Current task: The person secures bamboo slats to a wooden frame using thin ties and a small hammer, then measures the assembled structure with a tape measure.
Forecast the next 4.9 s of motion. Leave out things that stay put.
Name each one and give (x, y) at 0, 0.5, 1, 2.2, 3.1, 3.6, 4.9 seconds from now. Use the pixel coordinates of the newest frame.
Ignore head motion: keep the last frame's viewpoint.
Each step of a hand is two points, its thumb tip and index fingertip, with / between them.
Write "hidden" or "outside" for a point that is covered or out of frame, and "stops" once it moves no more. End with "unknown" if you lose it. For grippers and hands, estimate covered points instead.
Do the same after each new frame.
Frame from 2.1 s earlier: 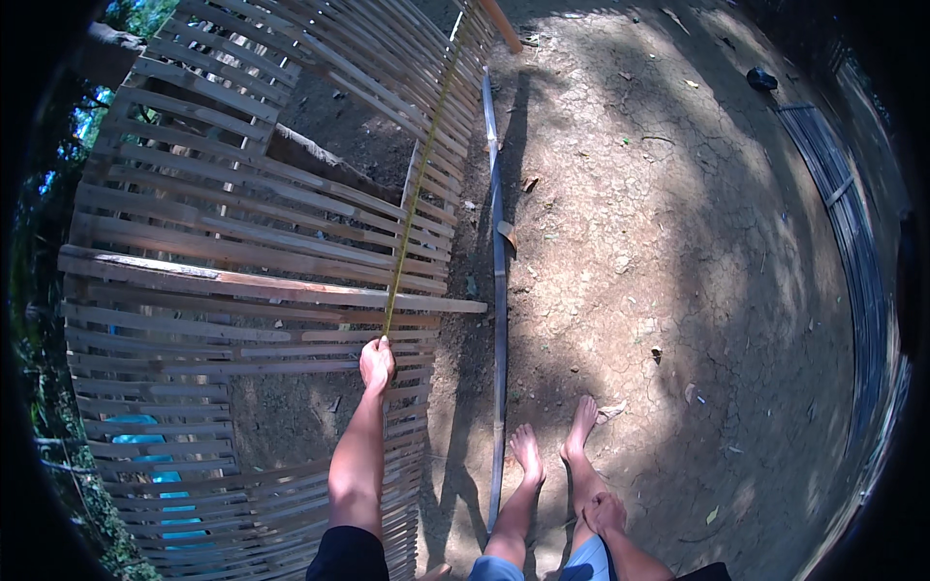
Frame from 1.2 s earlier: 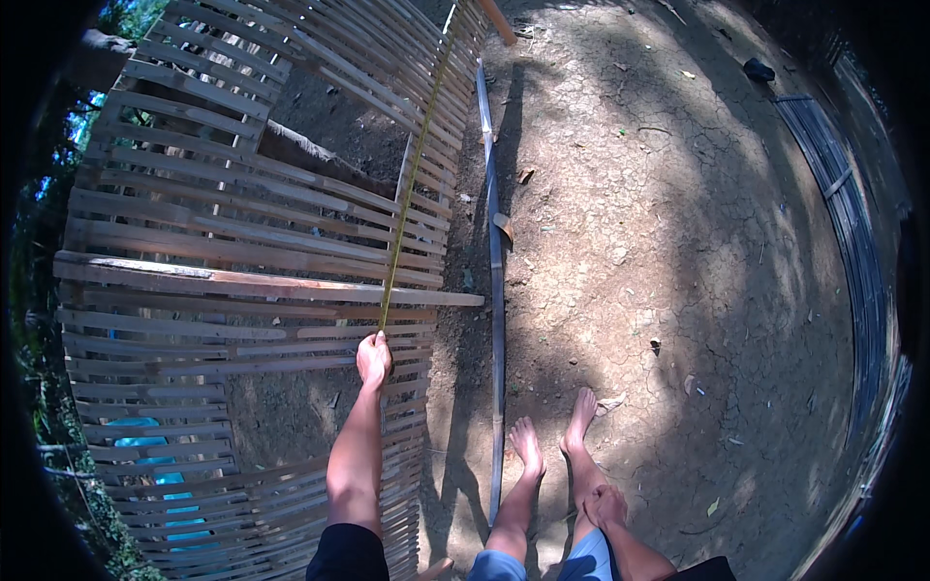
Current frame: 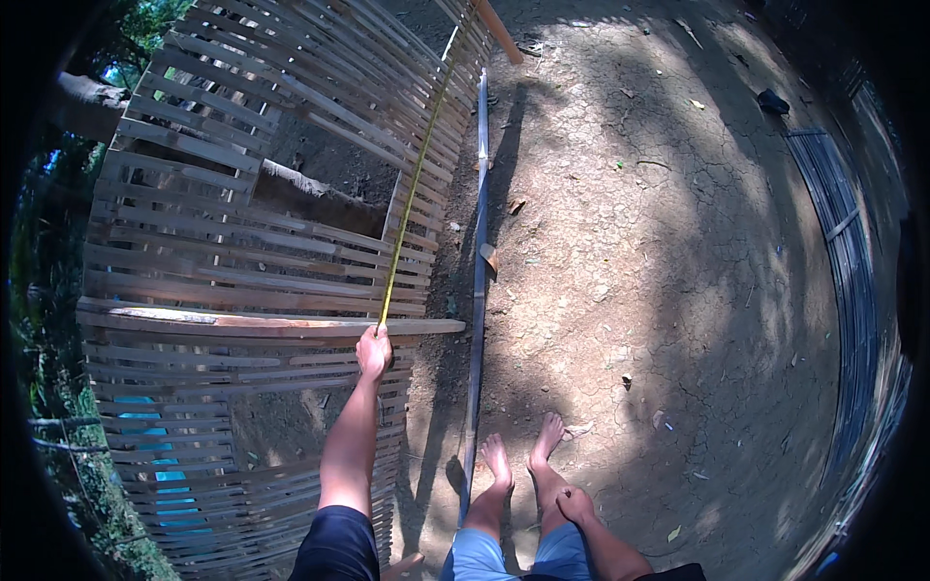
yellow tape measure: (381, 324) (391, 259) (396, 207) (405, 174) stops
left hand: (383, 324)/(382, 332) (393, 258)/(389, 265) (399, 205)/(397, 212) (409, 170)/(403, 179) (407, 175)/(408, 187) stops
right hand: (560, 494)/(564, 493) (622, 405)/(623, 408) (584, 321)/(582, 325) (617, 353)/(621, 348) stops

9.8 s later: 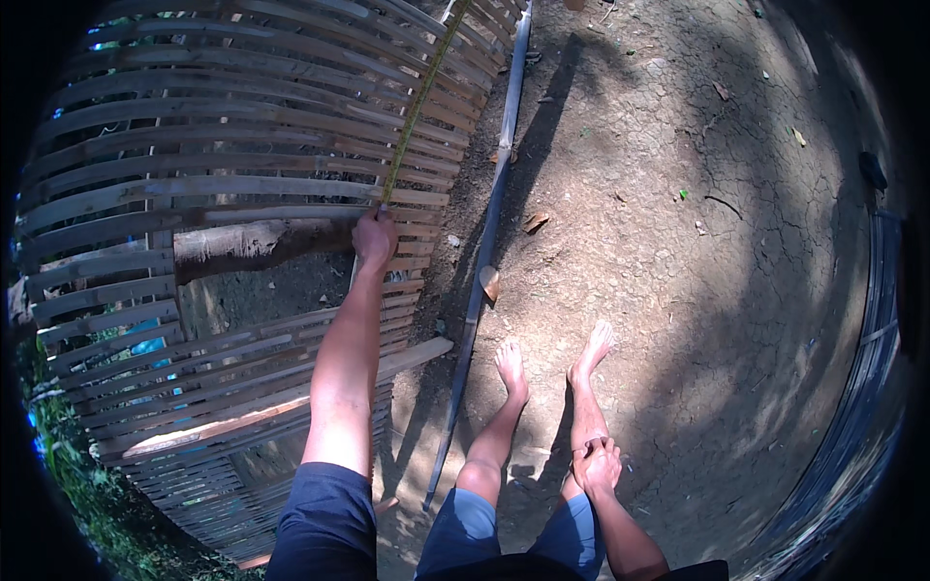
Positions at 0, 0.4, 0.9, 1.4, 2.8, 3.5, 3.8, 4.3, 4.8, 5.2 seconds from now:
right hand: (581, 453)/(591, 445) (582, 454)/(592, 446) (582, 453)/(591, 445) (580, 452)/(590, 446) (581, 453)/(592, 446) (583, 452)/(593, 445) (584, 449)/(593, 443) (599, 438)/(608, 430) (610, 430)/(618, 423) (609, 435)/(618, 428)

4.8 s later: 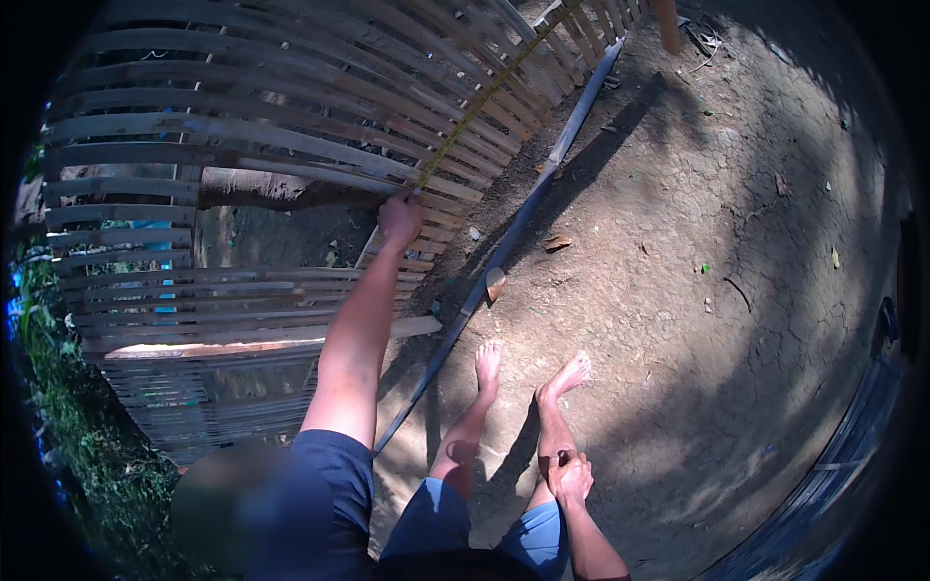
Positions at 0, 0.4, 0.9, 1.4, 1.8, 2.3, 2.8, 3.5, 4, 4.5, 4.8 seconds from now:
yellow tape measure: (416, 190) (413, 187) (399, 182) (395, 177) (399, 176) (404, 179) (403, 179) (401, 180) (400, 179) (408, 182) (412, 181)
left hand: (417, 190)/(415, 194) (412, 186)/(412, 195) (397, 177)/(398, 188) (399, 174)/(395, 184) (403, 176)/(393, 183) (407, 177)/(398, 183) (407, 179)/(404, 185) (405, 178)/(401, 187) (400, 178)/(399, 185) (411, 180)/(410, 188) (413, 181)/(410, 188)
right hand: (556, 460)/(565, 455) (553, 464)/(563, 460) (537, 469)/(552, 465) (529, 470)/(543, 468) stops

